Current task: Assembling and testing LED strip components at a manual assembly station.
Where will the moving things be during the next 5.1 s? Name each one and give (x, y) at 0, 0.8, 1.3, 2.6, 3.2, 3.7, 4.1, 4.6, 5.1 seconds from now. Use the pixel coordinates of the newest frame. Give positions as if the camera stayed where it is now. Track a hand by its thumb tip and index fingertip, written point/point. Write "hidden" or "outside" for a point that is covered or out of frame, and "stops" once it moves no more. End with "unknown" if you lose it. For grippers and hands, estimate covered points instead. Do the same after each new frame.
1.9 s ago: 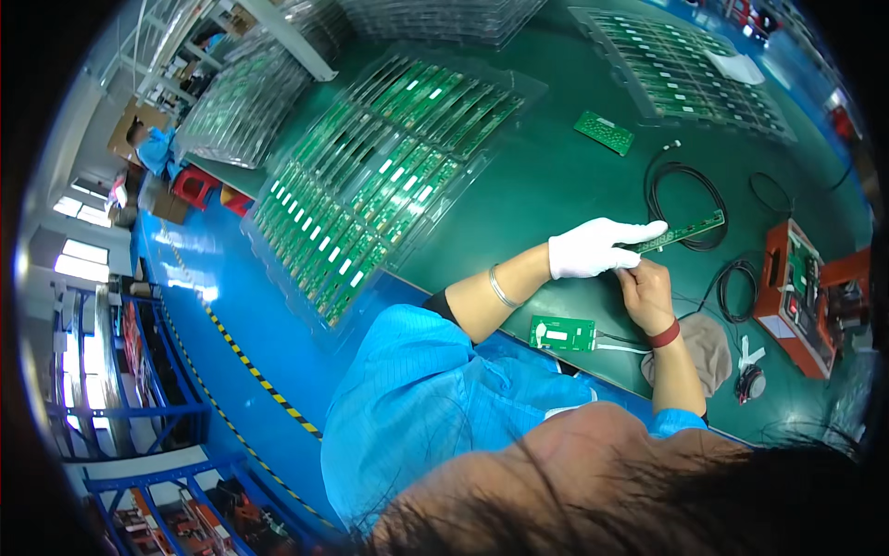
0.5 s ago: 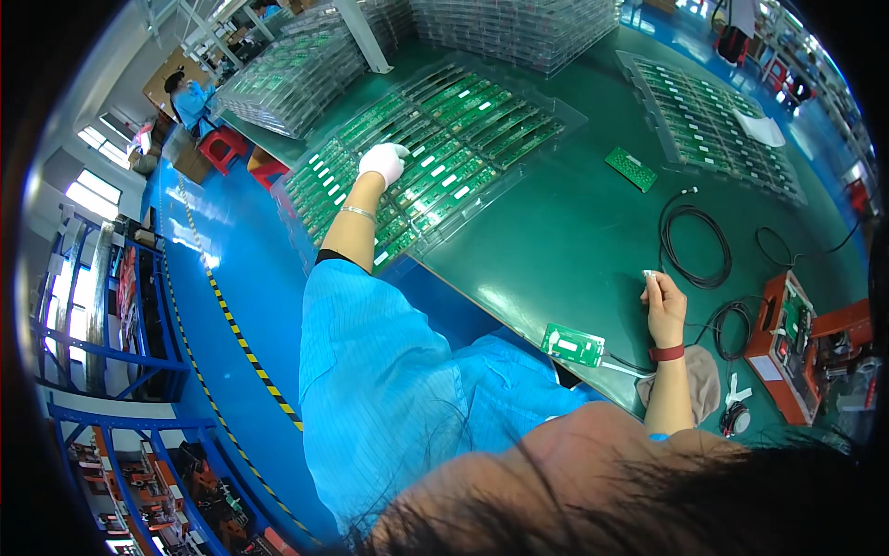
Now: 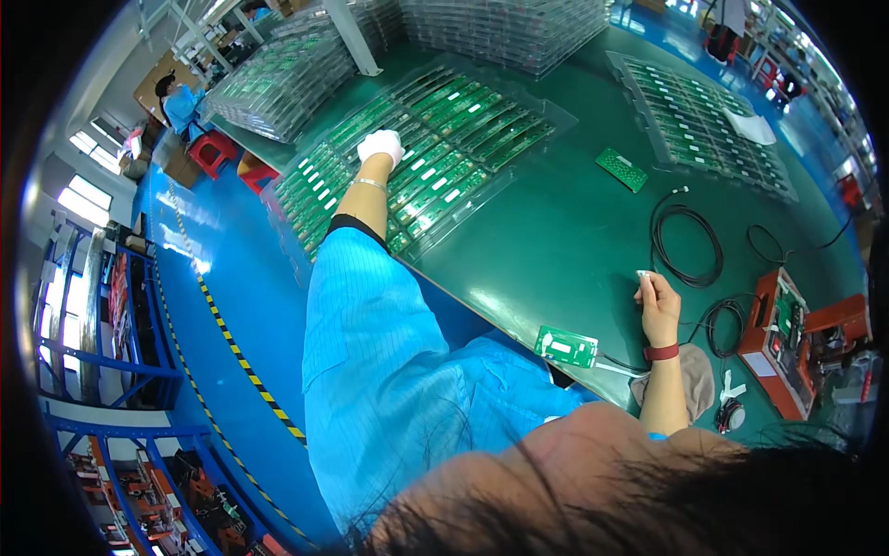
long green LED circuit board: (367, 139) (626, 264) (669, 229) (703, 208) (723, 213) (706, 213) (719, 237) (725, 245) (731, 252)
white ribbon cable: (632, 373) (646, 366) (655, 362) (670, 335) (677, 346) (673, 341) (687, 319) (691, 321) (694, 323)
thin red and black wire: (694, 322) (694, 322) (694, 322) (696, 306) (699, 313) (698, 308) (724, 284) (727, 290) (730, 290)
left hand: (397, 147)/(394, 148) (603, 244)/(613, 240) (646, 240)/(658, 198) (673, 220)/(682, 194) (681, 225)/(689, 198) (672, 226)/(680, 202) (675, 239)/(689, 227) unknown

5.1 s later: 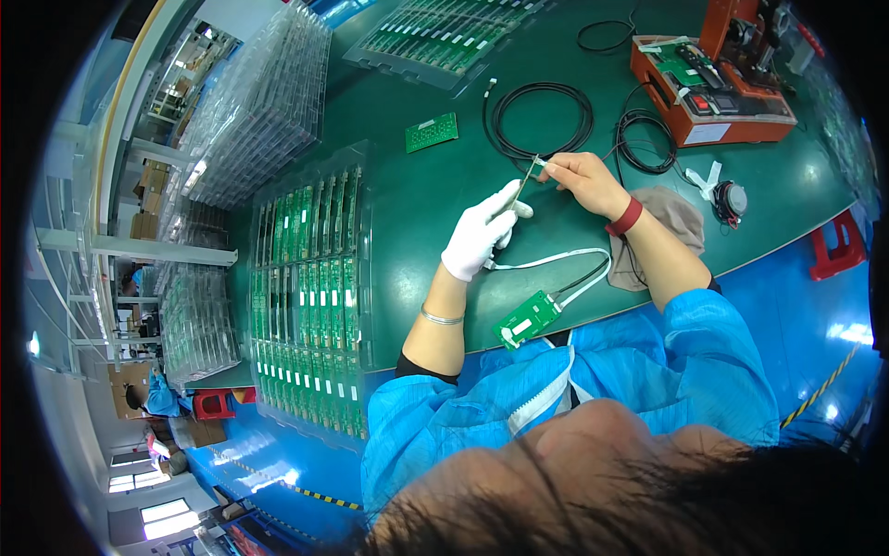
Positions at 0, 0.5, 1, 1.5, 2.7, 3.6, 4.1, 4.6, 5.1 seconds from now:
long green LED circuit board: (517, 200) (514, 207) (498, 167) (497, 180) (497, 205) (498, 198) (505, 191) stops
white ribbon cable: (590, 252) (588, 263) (560, 231) (549, 239) (540, 249) (541, 238) (549, 235) stops
thin red and black wire: (611, 153) (605, 157) (600, 150) (595, 142) (576, 152) (567, 125) (575, 121) stops
left hand: (510, 218)/(517, 185) (510, 237)/(513, 201) (466, 211)/(457, 181) (459, 218)/(450, 191) (432, 213)/(440, 207) (444, 217)/(440, 194) (448, 210)/(445, 188) unknown
right hand: (549, 169)/(542, 181) (550, 170)/(545, 183) (610, 132)/(608, 102) (685, 135)/(690, 110) (556, 183)/(541, 176) (558, 189)/(538, 180) (565, 183)/(542, 170) stops

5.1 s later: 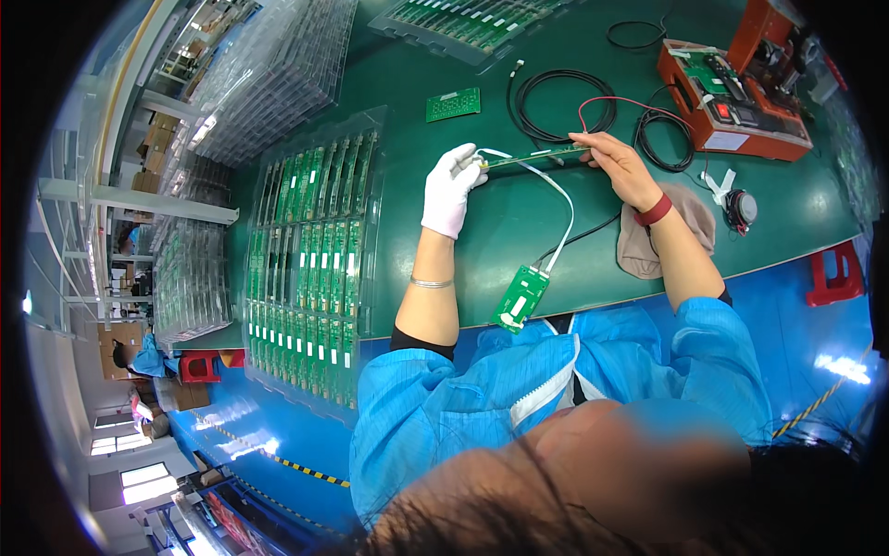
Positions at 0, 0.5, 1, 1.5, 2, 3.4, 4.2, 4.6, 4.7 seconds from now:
white ribbon cable: (571, 204) (576, 218) (576, 214) (574, 215) (578, 214) (582, 220) (574, 211) stops
thin red and black wire: (608, 97) (619, 135) (620, 125) (617, 131) (621, 118) (627, 121) (616, 115) stops
left hand: (475, 168)/(471, 148) (467, 168)/(473, 160) (485, 172)/(485, 159) (487, 178)/(481, 163) (479, 179)/(487, 159) stops
right hand: (593, 154)/(571, 138) (590, 155)/(572, 135) (580, 163)/(571, 138) (573, 170)/(563, 147) (584, 160)/(573, 134) stops

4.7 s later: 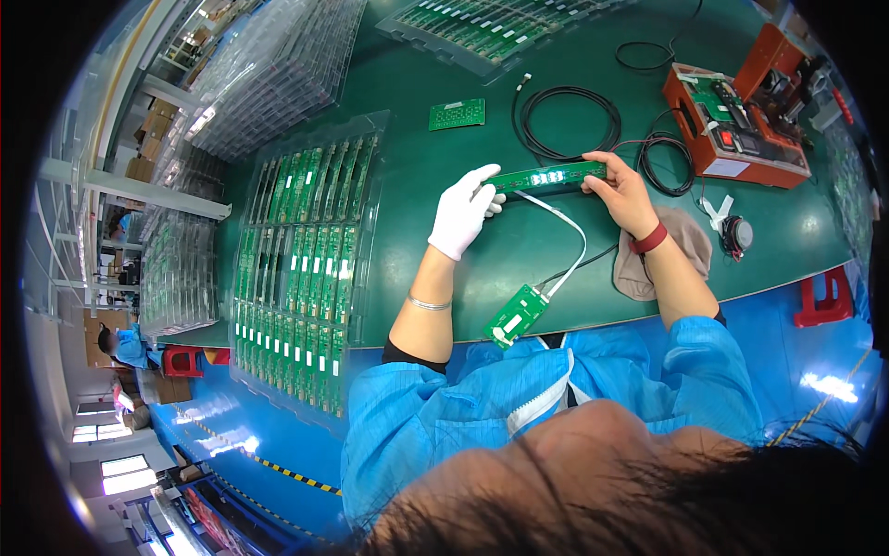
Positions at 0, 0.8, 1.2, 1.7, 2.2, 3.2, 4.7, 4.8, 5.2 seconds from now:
left hand: (486, 193)/(495, 172) (484, 196)/(494, 177) (482, 198)/(493, 181) (483, 195)/(492, 175) (493, 192)/(497, 177) (495, 190)/(493, 178) (502, 205)/(496, 179) stops

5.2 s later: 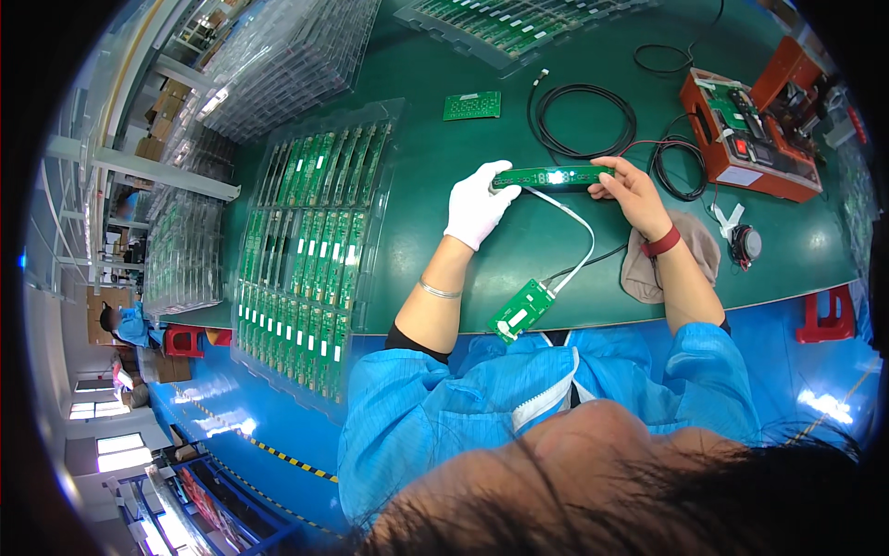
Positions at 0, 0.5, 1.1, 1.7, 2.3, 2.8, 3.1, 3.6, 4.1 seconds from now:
long green LED circuit board: (553, 177) (555, 175) (556, 174) (566, 178) (574, 163) (580, 157) (583, 155) (575, 159) (560, 172)
white ribbon cable: (590, 232) (595, 232) (595, 231) (601, 236) (610, 229) (618, 226) (621, 224) (614, 223) (598, 236)
thin red and black wire: (642, 142) (645, 141) (647, 138) (649, 136) (663, 134) (671, 129) (676, 127) (664, 127) (651, 140)
round black and silver rotary knob: (746, 245) (746, 245) (746, 245) (746, 245) (746, 245) (751, 226) (757, 228) (749, 222) hidden
left hand: (512, 194)/(506, 168) (515, 193)/(509, 167) (517, 191)/(510, 166) (524, 196)/(518, 172) (533, 185)/(526, 162) (541, 178)/(533, 155) (545, 175)/(537, 151) (536, 179)/(528, 155) (519, 193)/(511, 171)
right hand: (605, 178)/(593, 163) (611, 176)/(594, 161) (612, 173)/(596, 158) (603, 178)/(600, 162) (690, 155)/(699, 130) (755, 229)/(766, 211) (757, 233)/(766, 215) (751, 215)/(764, 193) (731, 158)/(737, 135)

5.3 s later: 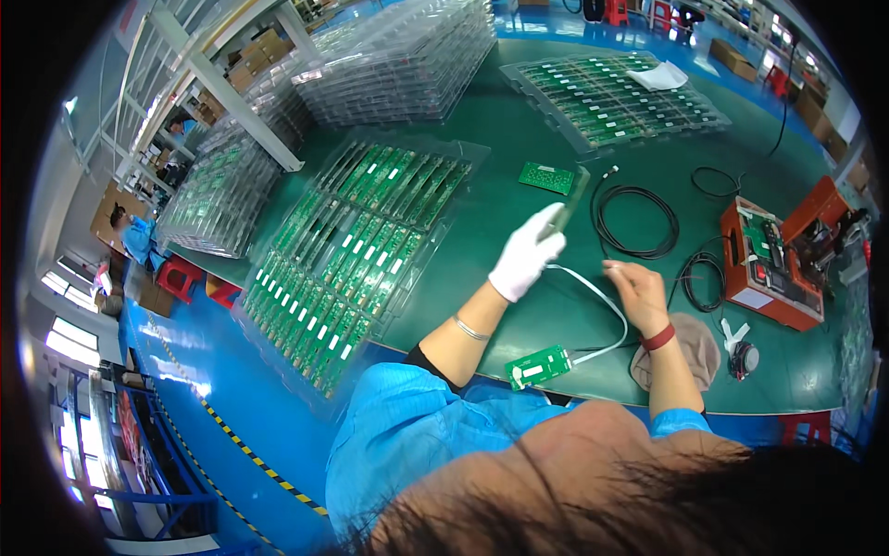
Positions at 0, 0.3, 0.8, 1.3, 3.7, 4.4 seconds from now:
long green LED circuit board: (561, 217) (611, 249) (542, 229) (359, 246) (318, 260) hidden
long green LED circuit board: hidden hidden hidden hidden (323, 212) (603, 258)
white ribbon cable: (615, 309) (629, 372) (609, 387) (612, 401) (611, 393) (662, 362)
thin red and black wire: (672, 289) (663, 293) (654, 311) (654, 311) (654, 311) (687, 277)
left hand: (558, 244)/(555, 209) (596, 291)/(603, 249) (550, 272)/(558, 237) (375, 234)/(381, 222) (338, 207)/(339, 204) (607, 259)/(611, 249)
right hand: (615, 272)/(610, 270) (587, 303)/(588, 303) (575, 315)/(573, 314) (586, 316)/(579, 313) (585, 308)/(578, 303) (629, 283)/(624, 280)

